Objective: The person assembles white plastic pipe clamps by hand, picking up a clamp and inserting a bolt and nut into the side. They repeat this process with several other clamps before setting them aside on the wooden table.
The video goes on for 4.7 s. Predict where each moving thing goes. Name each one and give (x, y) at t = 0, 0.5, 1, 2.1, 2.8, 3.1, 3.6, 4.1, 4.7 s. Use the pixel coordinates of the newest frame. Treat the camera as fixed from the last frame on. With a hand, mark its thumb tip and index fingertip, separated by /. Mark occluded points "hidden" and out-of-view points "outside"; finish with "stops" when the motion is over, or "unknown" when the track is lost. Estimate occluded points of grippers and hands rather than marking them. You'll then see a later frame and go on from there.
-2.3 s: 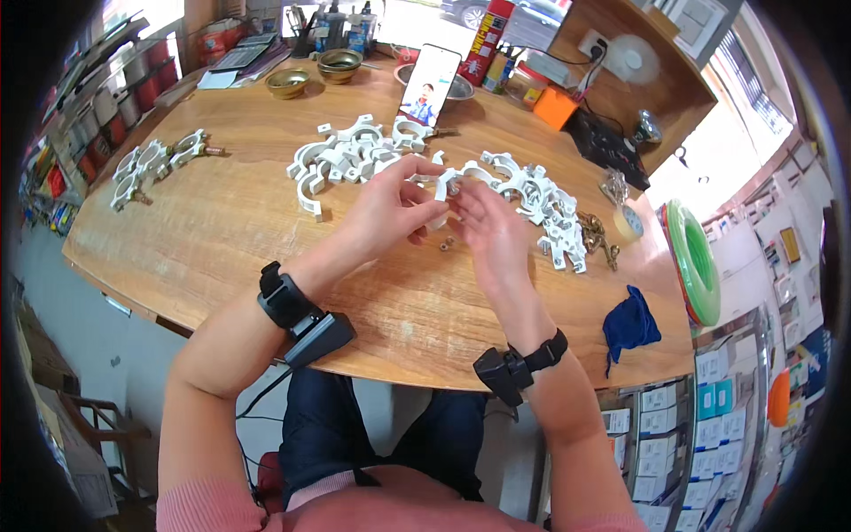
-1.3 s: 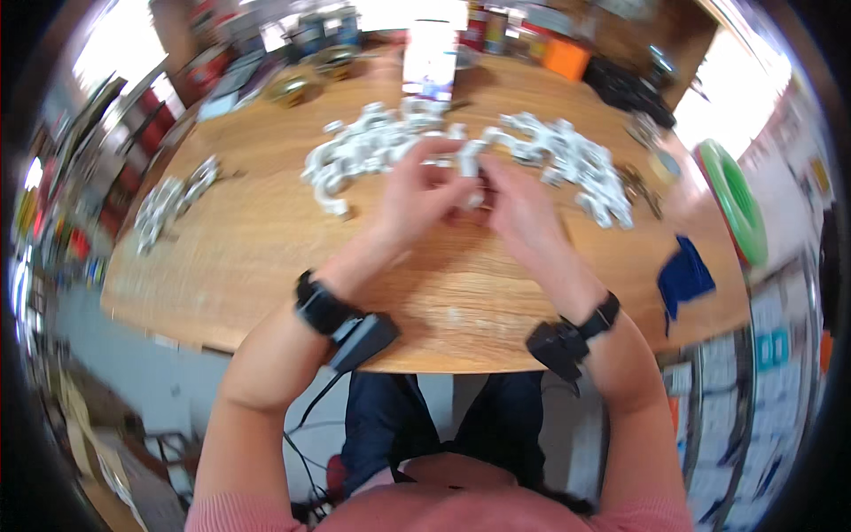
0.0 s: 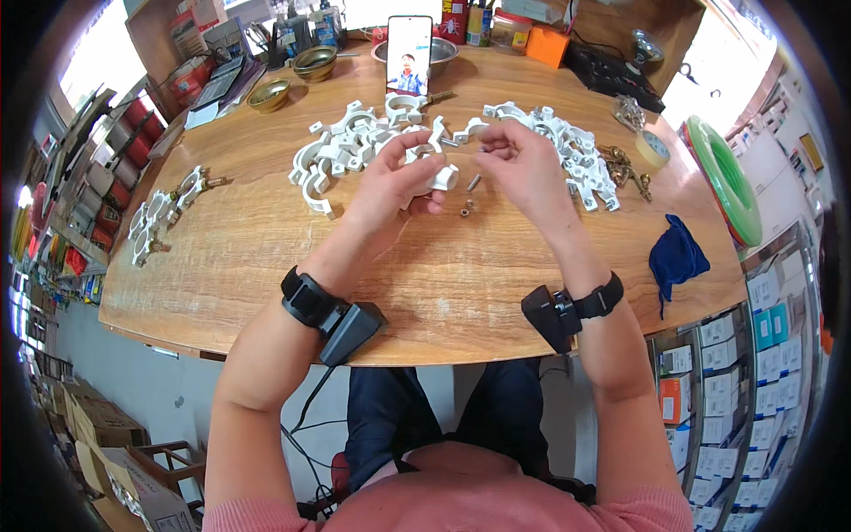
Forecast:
white clamp half with boss: (436, 174) (432, 188) (425, 191) (405, 185) (398, 183) (395, 182) (542, 158) (542, 161) (542, 166)
plain white clamp half: (415, 160) hidden hidden (325, 143) (276, 132) (269, 138) (278, 130) (270, 128) (279, 132)
left hand: (437, 157)/(434, 139) (430, 158)/(451, 156) (431, 152)/(443, 151) (303, 97)/(337, 88) (236, 94)/(273, 80) (236, 102)/(271, 84) (245, 97)/(283, 80) (228, 98)/(268, 74) (244, 93)/(285, 74)
right hand: (478, 156)/(483, 141) (470, 160)/(467, 168) (467, 147)/(453, 168) (454, 172)/(468, 175) (391, 199)/(410, 183) (406, 194)/(413, 189) (554, 164)/(557, 157) (452, 184)/(466, 173) (348, 197)/(348, 188)

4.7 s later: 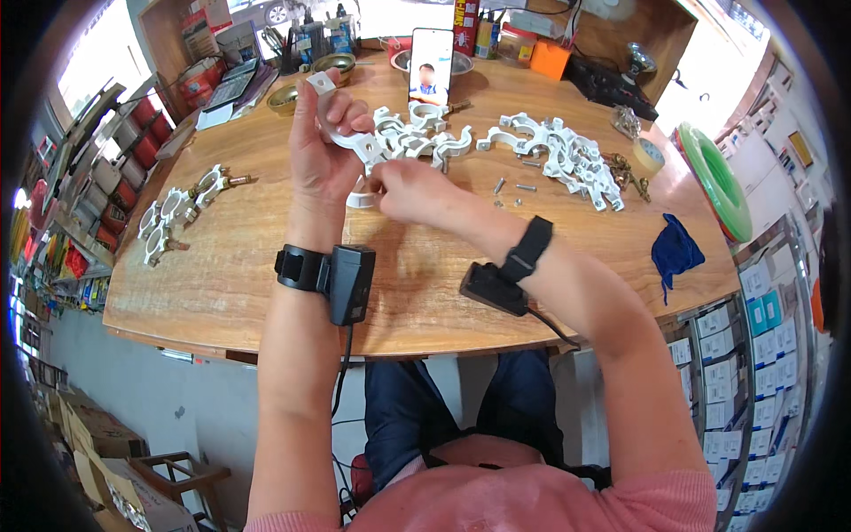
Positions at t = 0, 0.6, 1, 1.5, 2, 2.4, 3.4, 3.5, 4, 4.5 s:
plain white clamp half: (331, 128) (403, 157) (426, 153) (437, 160) (433, 160) (425, 171) (448, 188) (452, 188) (454, 174) (488, 170)
white clamp half with boss: (355, 193) (474, 140) (493, 152) (487, 159) (483, 158) (470, 159) (491, 184) (496, 183) (504, 176) (512, 170)
small silver bolt: (527, 188) hidden hidden hidden hidden hidden (529, 153) (527, 153) (523, 146) hidden
left hand: (299, 86)/(340, 73) (406, 103)/(426, 96) (454, 143)/(458, 128) (460, 158)/(464, 130) (463, 161)/(464, 134) (439, 143)/(448, 128) (455, 161)/(471, 147) (463, 161)/(477, 147) (480, 170)/(482, 145) (501, 174)/(501, 145)
right hand: (380, 197)/(378, 189) (485, 172)/(471, 171) (493, 175)/(475, 160) (484, 187)/(477, 154) (481, 186)/(474, 152) (504, 156)/(496, 137) (510, 169)/(511, 154) (505, 173)/(505, 161) (510, 157)/(507, 150) (507, 156)/(505, 142)

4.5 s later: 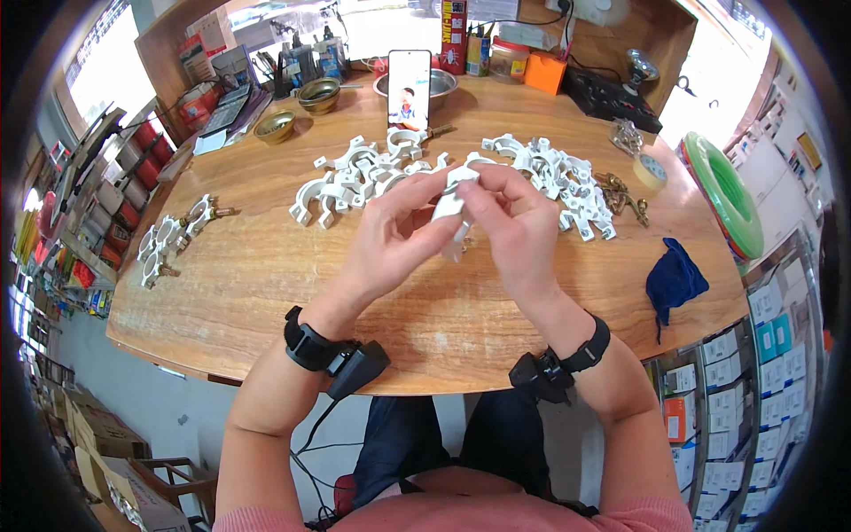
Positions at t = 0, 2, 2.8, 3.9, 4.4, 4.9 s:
plain white clamp half: (444, 210) (404, 226) (402, 242) (415, 265) (421, 259) (415, 236)
white clamp half with boss: (463, 213) (418, 210) (425, 238) (437, 262) (443, 262) (435, 231)
small silver bolt: hidden hidden (435, 199) (449, 226) (452, 225) (427, 195)
small silver hex nut: (489, 241) (489, 241) (491, 238) (448, 223) (452, 223) (428, 196)
left hand: (456, 215)/(460, 181) (407, 167)/(422, 172) (421, 186)/(430, 202) (438, 210)/(450, 222) (440, 206)/(450, 219) (407, 186)/(424, 191)
right hand: (463, 194)/(466, 177) (405, 428)/(410, 403) (497, 237)/(492, 232) (456, 227)/(457, 212) (456, 232)/(465, 215) (442, 255)/(460, 250)

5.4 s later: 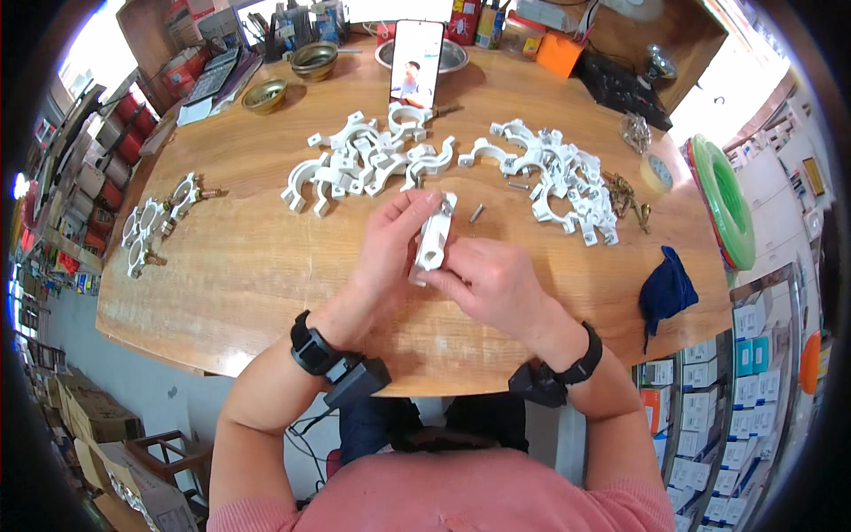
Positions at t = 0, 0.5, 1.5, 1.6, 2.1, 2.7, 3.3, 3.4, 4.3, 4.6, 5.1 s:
plain white clamp half: (420, 246) (425, 269) hidden hidden hidden (420, 251) (428, 235) (426, 233) (421, 223) stops
white clamp half with boss: (433, 246) (441, 264) (436, 263) (433, 263) (454, 251) (452, 244) (456, 234) stops
small silver bolt: (447, 206) (461, 227) (460, 229) (459, 226) (474, 209) (470, 213) (469, 212) (468, 209) stops
small silver hex nut: (447, 206) (464, 227) (461, 228) (459, 226) (474, 207) (471, 213) (469, 211) (468, 209) stops
left hand: (427, 192)/(442, 204) (443, 207)/(456, 224) (442, 213)/(460, 224) (443, 211)/(461, 226) (455, 213)/(475, 222) (463, 233)/(465, 219) (467, 237)/(459, 211) (466, 235)/(457, 207) (460, 228)/(451, 199) (461, 229)/(453, 199) (459, 236)/(456, 206)
right hand: (429, 278)/(447, 268) (477, 235)/(469, 215) (466, 240)/(466, 222) (466, 237)/(464, 220) (471, 219)/(479, 208) (473, 227)/(483, 210) (482, 223)/(486, 210) (477, 221)/(484, 210) (490, 217)/(484, 203) (483, 216)/(473, 201) (474, 221)/(475, 205)

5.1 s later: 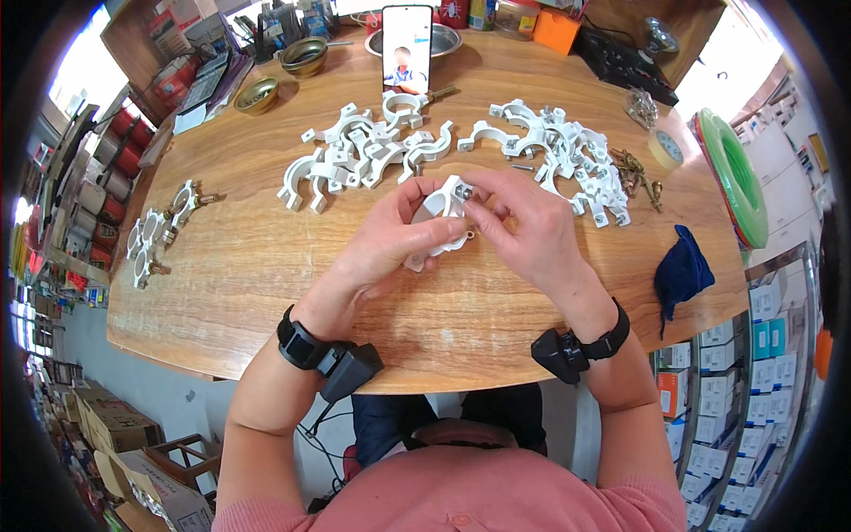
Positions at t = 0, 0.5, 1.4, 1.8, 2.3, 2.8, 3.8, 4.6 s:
left hand: (459, 224)/(457, 192) (462, 218)/(453, 189) (469, 225)/(457, 196) (478, 228)/(465, 206) (473, 235)/(456, 203) (469, 220)/(447, 190) (464, 220)/(442, 185) (469, 229)/(447, 190)

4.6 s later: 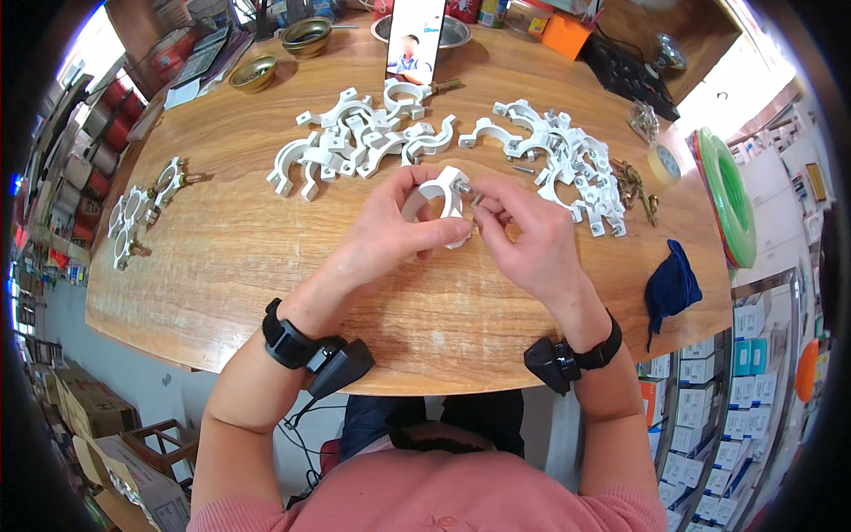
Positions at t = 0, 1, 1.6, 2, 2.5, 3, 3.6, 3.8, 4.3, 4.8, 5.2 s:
plain white clamp half: (411, 203) (407, 201) (408, 200) (411, 203) (425, 221) (417, 209) (434, 192) (431, 192) (430, 191) (449, 233) (456, 208)
white clamp half with boss: (453, 209) (452, 206) (451, 206) (455, 208) (463, 225) (464, 219) (469, 222) (467, 221) (467, 221) (447, 187) (465, 144)
small silver bolt: (463, 188) (461, 185) (461, 185) (464, 188) (470, 194) (477, 199) hidden hidden hidden (491, 188) (505, 174)
small silver hex nut: (460, 186) (458, 184) (458, 184) (462, 187) (468, 192) (474, 198) (480, 194) (478, 191) (484, 192) (491, 193) (503, 181)
left hand: (471, 231)/(447, 187) (462, 228)/(439, 178) (465, 229)/(439, 180) (466, 235)/(440, 187) (473, 236)/(465, 201) (475, 246)/(454, 186) (478, 255)/(452, 184) (477, 254)/(449, 184) (478, 252)/(449, 182) (422, 159)/(467, 195) (418, 161)/(436, 159)
right hand: (481, 214)/(478, 187) (481, 213)/(474, 182) (479, 215)/(475, 185) (481, 214)/(477, 188) (486, 218)/(486, 201) (481, 219)/(493, 205) (479, 203)/(485, 205) (478, 204)/(483, 207) (478, 201)/(480, 204) (473, 211)/(470, 178) (485, 186)/(488, 162)

